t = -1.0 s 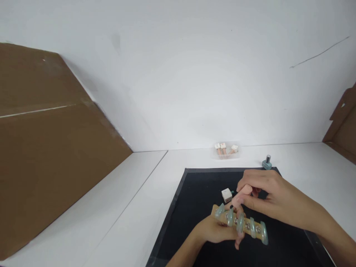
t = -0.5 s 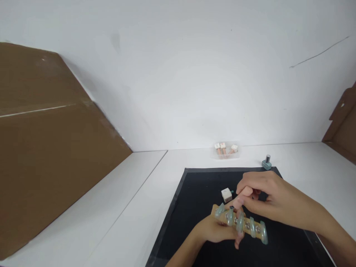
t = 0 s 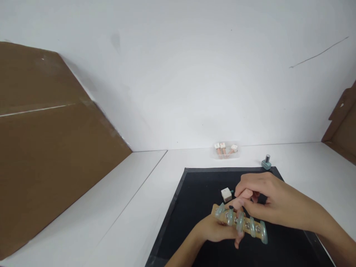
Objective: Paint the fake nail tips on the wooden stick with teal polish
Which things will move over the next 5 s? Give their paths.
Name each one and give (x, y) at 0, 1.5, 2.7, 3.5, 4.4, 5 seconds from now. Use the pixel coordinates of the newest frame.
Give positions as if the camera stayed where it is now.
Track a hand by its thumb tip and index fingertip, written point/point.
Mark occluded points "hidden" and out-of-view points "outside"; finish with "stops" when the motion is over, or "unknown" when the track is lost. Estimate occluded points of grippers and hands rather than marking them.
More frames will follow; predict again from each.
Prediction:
left hand: (245, 235)/(240, 237) (245, 231)/(237, 237) (244, 238)/(241, 222) (246, 236)/(241, 236) (244, 232)/(237, 238) (243, 239)/(238, 222)
right hand: (242, 200)/(244, 211) (244, 206)/(237, 216) (242, 197)/(240, 207) (240, 202)/(241, 211) (245, 206)/(240, 217) (243, 195)/(243, 205)

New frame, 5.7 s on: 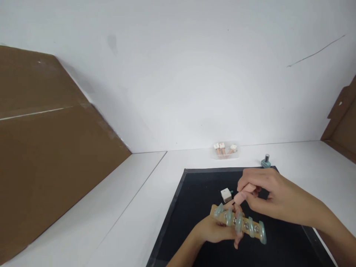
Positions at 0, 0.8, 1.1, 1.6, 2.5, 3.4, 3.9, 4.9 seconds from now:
wooden stick with teal fake nail tips: (239, 223) (240, 226) (239, 223) (239, 227) (241, 230) (245, 225) (245, 223) (244, 219)
pink-handled nail polish brush: (244, 194) (243, 186) (242, 198) (243, 189) (243, 197) (238, 202) stops
left hand: (244, 237)/(240, 222) (244, 243)/(238, 222) (245, 239)/(239, 232) (244, 244)/(237, 224) (247, 250)/(241, 229) (253, 237)/(243, 243) (252, 234)/(242, 244) (252, 229)/(240, 239)
right hand: (244, 194)/(245, 205) (242, 188)/(244, 197) (242, 198)/(242, 207) (242, 187)/(245, 198) (229, 180)/(254, 200) (224, 186)/(246, 209) (226, 186)/(250, 208) (232, 187)/(250, 212)

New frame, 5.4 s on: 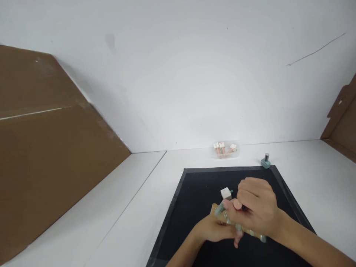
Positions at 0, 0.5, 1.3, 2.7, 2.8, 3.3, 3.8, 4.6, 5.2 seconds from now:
wooden stick with teal fake nail tips: (239, 223) (238, 224) (239, 227) (240, 227) (240, 227) (236, 227) (236, 225) (234, 228) (232, 233)
pink-handled nail polish brush: (235, 208) (235, 207) (235, 210) (236, 199) (236, 199) (236, 208) (232, 208) (232, 205) (233, 202)
left hand: (246, 233)/(236, 243) (243, 236)/(236, 241) (244, 238)/(238, 241) (247, 241)/(239, 239) (247, 242)/(239, 235) (240, 240)/(236, 238) (239, 238)/(237, 243) (233, 243)/(234, 246) (231, 249)/(234, 238)
right hand: (226, 193)/(243, 218) (227, 192)/(245, 217) (227, 190)/(248, 217) (226, 186)/(244, 210) (227, 185)/(245, 209) (225, 189)/(249, 215) (222, 194)/(240, 216) (223, 192)/(242, 213) (224, 190)/(241, 212)

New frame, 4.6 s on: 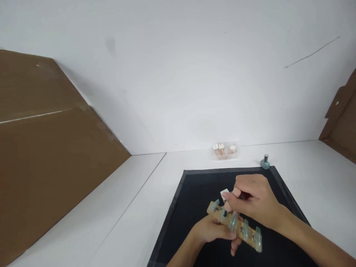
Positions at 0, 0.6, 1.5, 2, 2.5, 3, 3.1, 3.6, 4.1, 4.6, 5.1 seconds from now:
wooden stick with teal fake nail tips: (234, 224) (233, 228) (235, 227) (234, 224) (231, 214) stops
pink-handled nail polish brush: (232, 200) (233, 197) (233, 199) (237, 188) (238, 176) (239, 189) (236, 196) (234, 198) (234, 199) (236, 199) (238, 200)
left hand: (234, 237)/(235, 241) (232, 242)/(235, 233) (236, 240)/(238, 235) (233, 237)/(233, 221) (236, 225)/(230, 213) (235, 224)/(235, 217) (235, 224)/(236, 218) (235, 224)/(236, 223) (234, 224)/(239, 218) (234, 222)/(236, 222) (236, 223)/(237, 221)
right hand: (224, 188)/(241, 207) (225, 186)/(241, 206) (226, 186)/(242, 206) (229, 176)/(243, 197) (237, 173)/(238, 175) (229, 190)/(240, 192) (226, 195)/(235, 196) (224, 197)/(234, 202) (228, 200)/(234, 208) (237, 204)/(232, 206) (238, 206)/(235, 209)

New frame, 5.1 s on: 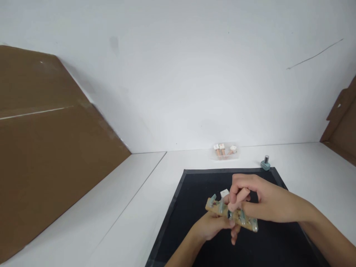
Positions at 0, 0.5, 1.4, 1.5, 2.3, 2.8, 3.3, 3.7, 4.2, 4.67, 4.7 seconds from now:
pink-handled nail polish brush: (238, 200) (235, 200) (235, 201) (235, 201) (235, 195) (233, 196) (235, 190) (232, 200) (237, 189) (233, 198) (233, 197)
left hand: (236, 224)/(237, 222) (232, 225)/(233, 222) (233, 224)/(237, 221) (233, 223)/(237, 221) (234, 226)/(235, 223) (234, 224)/(236, 223) (233, 228)/(236, 212) (235, 225)/(234, 229) (233, 230)/(232, 214) (235, 226)/(235, 227) (235, 227)/(235, 225)
right hand: (239, 206)/(235, 209) (228, 200)/(230, 200) (236, 205)/(230, 212) (237, 205)/(231, 212) (223, 188)/(236, 201) (220, 191)/(236, 202) (225, 185)/(240, 199) (221, 192)/(238, 206) (227, 182)/(242, 198) (221, 191)/(236, 205) (221, 190)/(236, 204)

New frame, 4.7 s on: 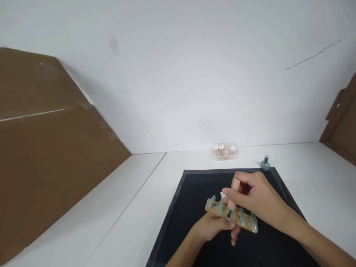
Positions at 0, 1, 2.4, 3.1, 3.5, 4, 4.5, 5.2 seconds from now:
pink-handled nail polish brush: (234, 196) (236, 188) (234, 191) (233, 193) (236, 189) (234, 189) (234, 193) (235, 189)
left hand: (235, 225)/(236, 224) (233, 228)/(234, 214) (230, 227)/(235, 212) (230, 226)/(233, 215) (229, 228)/(232, 213) (229, 227)/(233, 213) (232, 225)/(236, 219) (231, 226)/(235, 220)
right hand: (222, 189)/(237, 202) (227, 182)/(241, 197) (224, 186)/(236, 199) (223, 188)/(235, 201) (225, 184)/(239, 198) (225, 183)/(238, 197) (224, 187)/(236, 201) (225, 183)/(238, 197)

